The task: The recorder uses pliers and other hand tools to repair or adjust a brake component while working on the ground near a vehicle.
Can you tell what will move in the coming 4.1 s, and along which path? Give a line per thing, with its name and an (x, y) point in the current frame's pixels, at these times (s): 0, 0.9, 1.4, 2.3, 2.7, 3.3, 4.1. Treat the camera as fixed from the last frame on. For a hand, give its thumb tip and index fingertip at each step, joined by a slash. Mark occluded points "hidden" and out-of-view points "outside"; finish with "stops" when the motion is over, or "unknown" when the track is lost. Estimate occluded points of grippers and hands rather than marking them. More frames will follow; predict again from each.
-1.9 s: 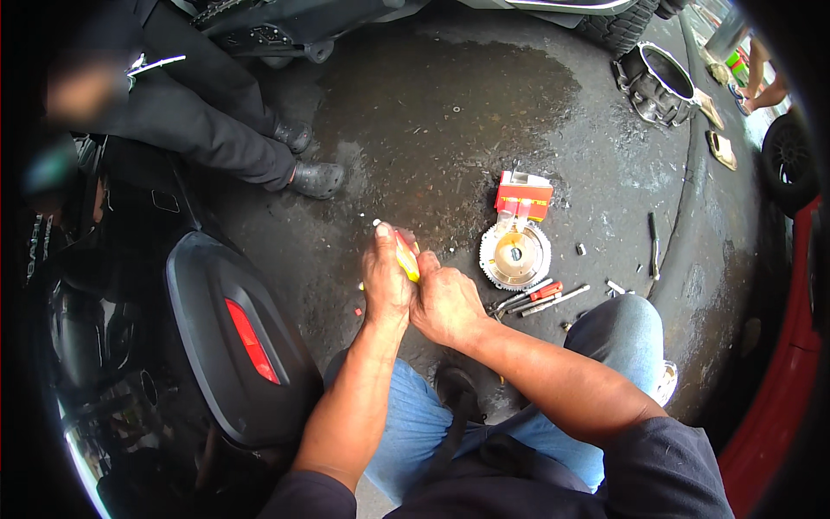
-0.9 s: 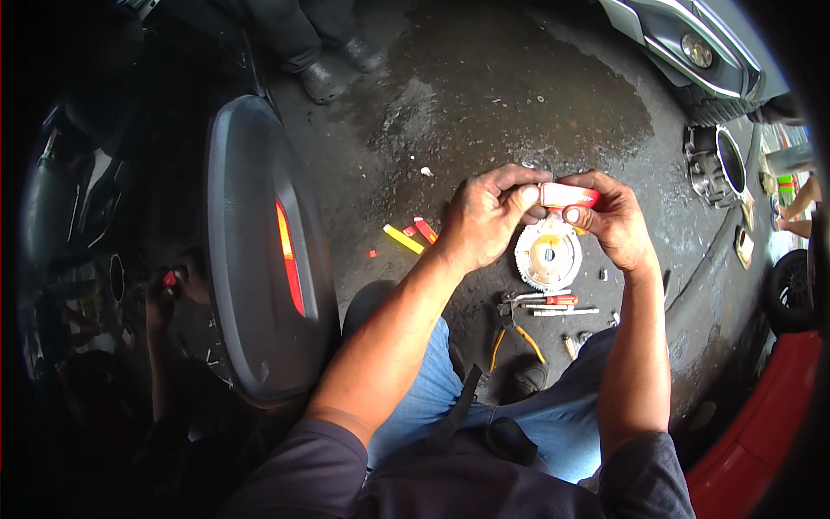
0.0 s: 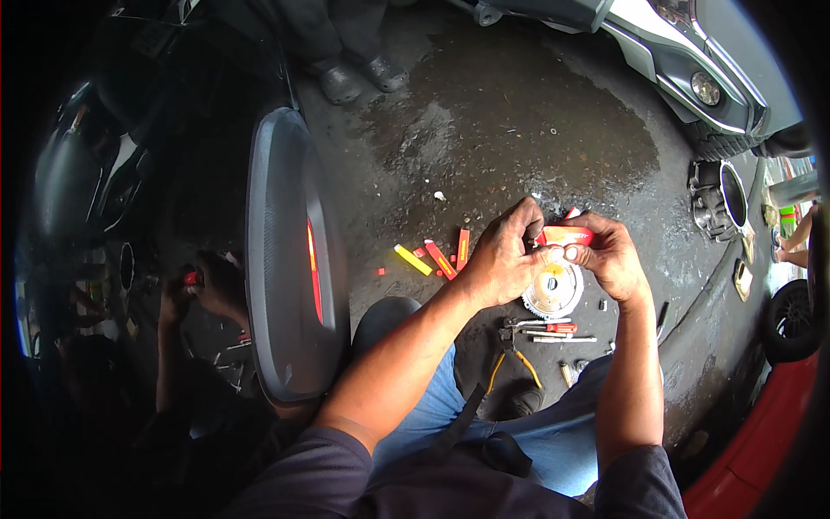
small red and yellow carton: (565, 236) (543, 188) (539, 183) (564, 171) (541, 166) (469, 246) (469, 246)
left hand: (560, 251)/(532, 235) (492, 179)/(510, 188) (499, 185)/(505, 176) (463, 176)/(480, 178) (454, 175)/(464, 177) (448, 159)/(446, 168) (533, 228)/(524, 217)
right hand: (565, 254)/(562, 232) (564, 177)/(579, 144) (582, 169)/(573, 159) (586, 164)/(604, 135) (556, 171)/(583, 134) (504, 209)/(505, 218) (541, 210)/(543, 232)

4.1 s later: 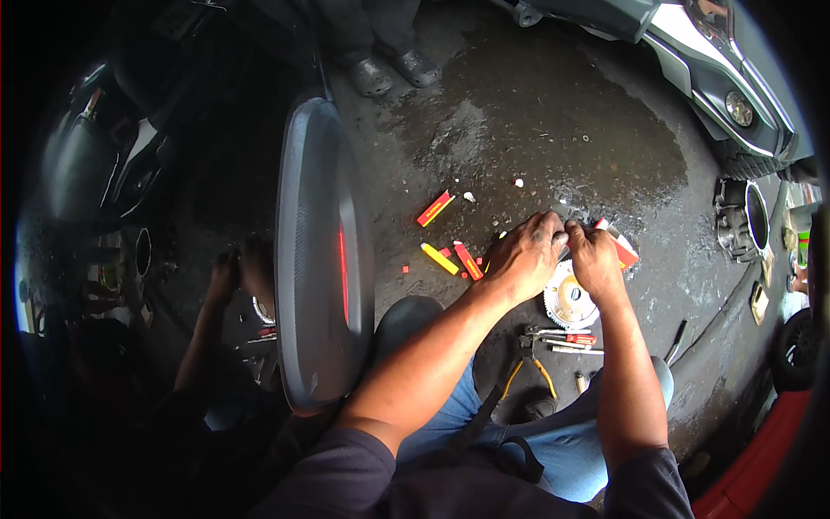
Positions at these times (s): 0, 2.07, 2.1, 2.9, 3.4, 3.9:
clear silicone oil tube: hidden (510, 182) (510, 183) (539, 226) (500, 196) (498, 211)
yellow-handled pliers: (528, 359) (522, 362) (523, 362) (547, 260) (571, 240) (533, 245)
left hand: (565, 238)/(557, 227) (523, 181)/(516, 194) (524, 181)/(516, 194) (555, 229)/(560, 227) (508, 203)/(494, 196) (504, 216)/(487, 202)
right hand: (574, 220)/(574, 243) (534, 367)/(541, 367) (532, 369)/(539, 368) (557, 248)/(555, 233) (575, 262)/(580, 252) (538, 266)/(548, 268)

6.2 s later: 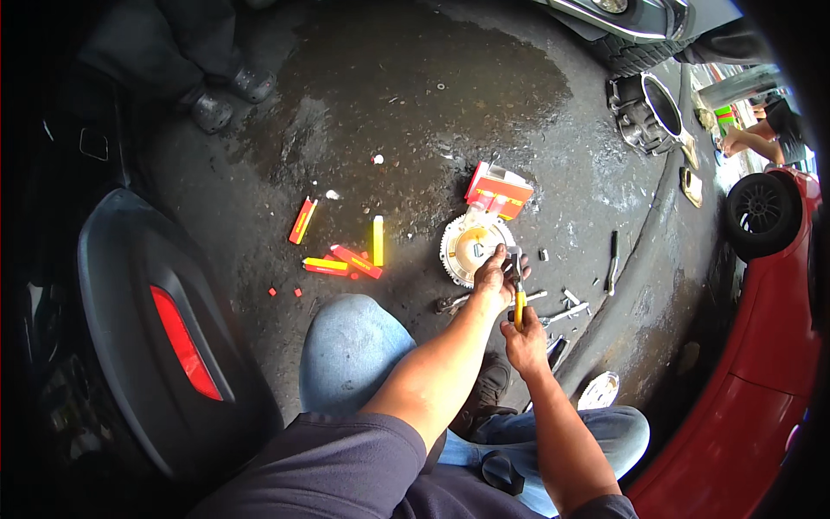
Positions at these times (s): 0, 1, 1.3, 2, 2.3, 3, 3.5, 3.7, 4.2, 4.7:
clear silicone oil tube: (510, 259) (509, 264) (506, 263) (513, 260) (508, 260) (469, 248) (460, 244) stops
yellow-handled pliers: (519, 297) (524, 288) (523, 289) (529, 289) (524, 288) (486, 282) (469, 283) stops
left hand: (498, 243)/(513, 249) (496, 241)/(512, 243) (495, 241)/(509, 244) (503, 238)/(519, 243) (498, 238)/(515, 243) (483, 236)/(469, 251) (464, 231)/(455, 243) (465, 232)/(454, 242) (462, 228)/(453, 243) (470, 227)/(456, 239)
right hand: (508, 325)/(516, 319) (519, 318)/(532, 298) (523, 317)/(530, 295) (528, 313)/(546, 288) (529, 312)/(535, 295) (498, 307)/(505, 286) (476, 310)/(479, 292) (470, 307)/(470, 291) (462, 312)/(451, 292) (461, 307)/(454, 292)

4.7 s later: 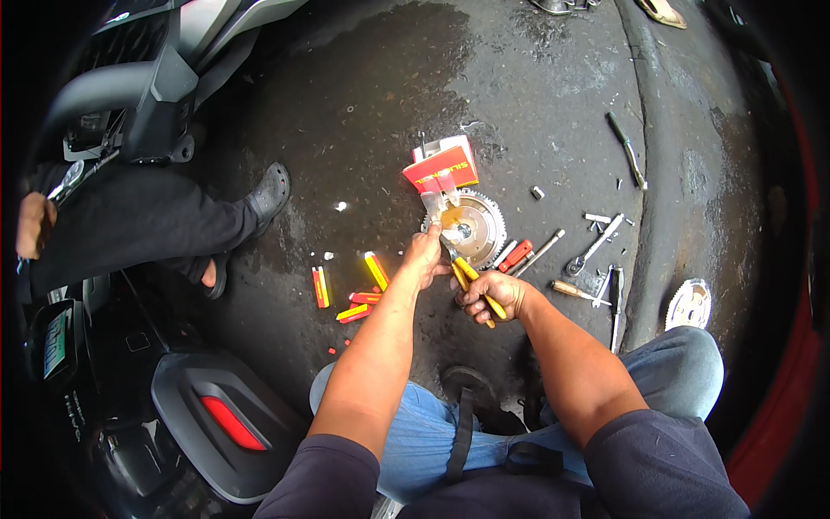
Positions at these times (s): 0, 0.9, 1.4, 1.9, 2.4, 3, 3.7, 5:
left hand: (440, 218)/(445, 232) (425, 223)/(432, 244) (439, 220)/(455, 232) (439, 217)/(448, 232) (445, 213)/(445, 232) (454, 216)/(458, 230) (448, 220)/(453, 239) (448, 209)/(441, 239)
right hand: (467, 300)/(458, 286) (456, 301)/(477, 256) (494, 286)/(500, 262) (472, 297)/(483, 267) (467, 307)/(468, 278) (474, 313)/(462, 294) (469, 279)/(479, 280) (453, 284)/(462, 296)

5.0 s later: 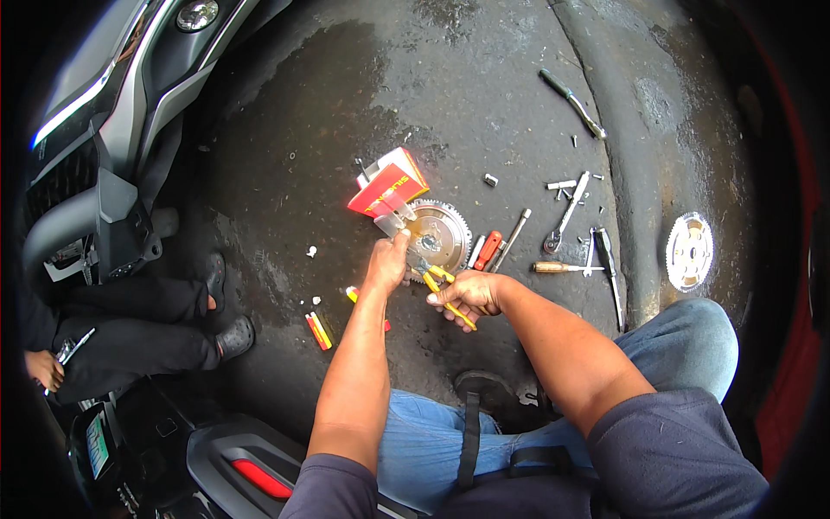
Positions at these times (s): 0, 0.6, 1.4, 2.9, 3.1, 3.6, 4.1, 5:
clear silicone oil tube: (405, 241) (404, 242) (423, 246) (411, 247) (423, 237) (430, 205) (412, 215) (422, 234)
yellow-handled pliers: (437, 279) (436, 280) (451, 280) (509, 136) stops
pair of clear oil tubes: (394, 217) (394, 217) (394, 217) (394, 217) (394, 217) (408, 209) (403, 211) (409, 234)
left hand: (405, 227)/(411, 258) (406, 229)/(410, 256) (424, 237)/(430, 243) (417, 258)/(409, 244) (416, 243)/(409, 232) (410, 223)/(390, 207) (415, 222)/(405, 205) (427, 244)/(413, 215)
right hand: (429, 301)/(444, 308) (427, 301)/(443, 308) (488, 304)/(487, 268) (424, 225)/(407, 217) (428, 242)/(413, 230) (430, 216)/(427, 195) (418, 226)/(408, 211) (428, 243)/(400, 219)

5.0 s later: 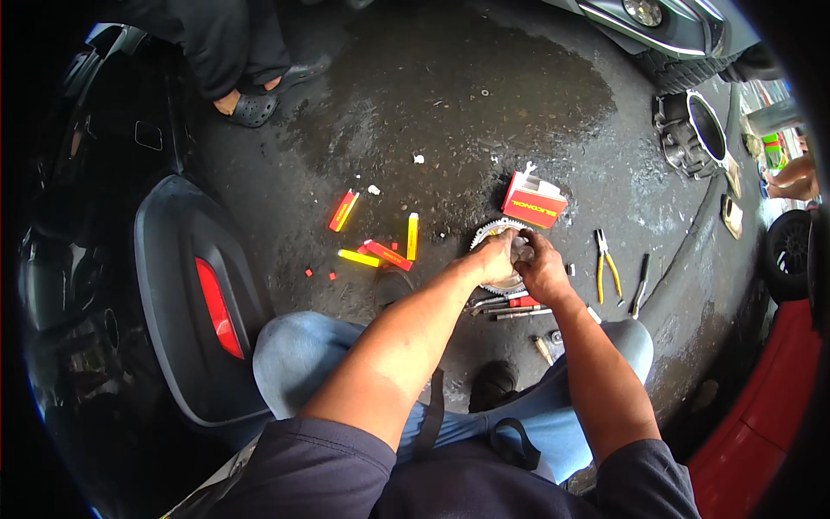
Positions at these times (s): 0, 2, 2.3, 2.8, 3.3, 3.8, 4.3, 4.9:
left hand: (516, 261)/(523, 235) (530, 230)/(540, 248) (528, 248)/(527, 214) (519, 228)/(528, 246) (515, 264)/(499, 225) (457, 94)/(432, 48) (447, 116)/(428, 86) (446, 123)/(427, 101)
right hand: (521, 263)/(524, 231) (533, 240)/(535, 230) (527, 234)/(533, 228) (520, 248)/(522, 236) (499, 249)/(499, 240) (532, 253)/(529, 240) stops

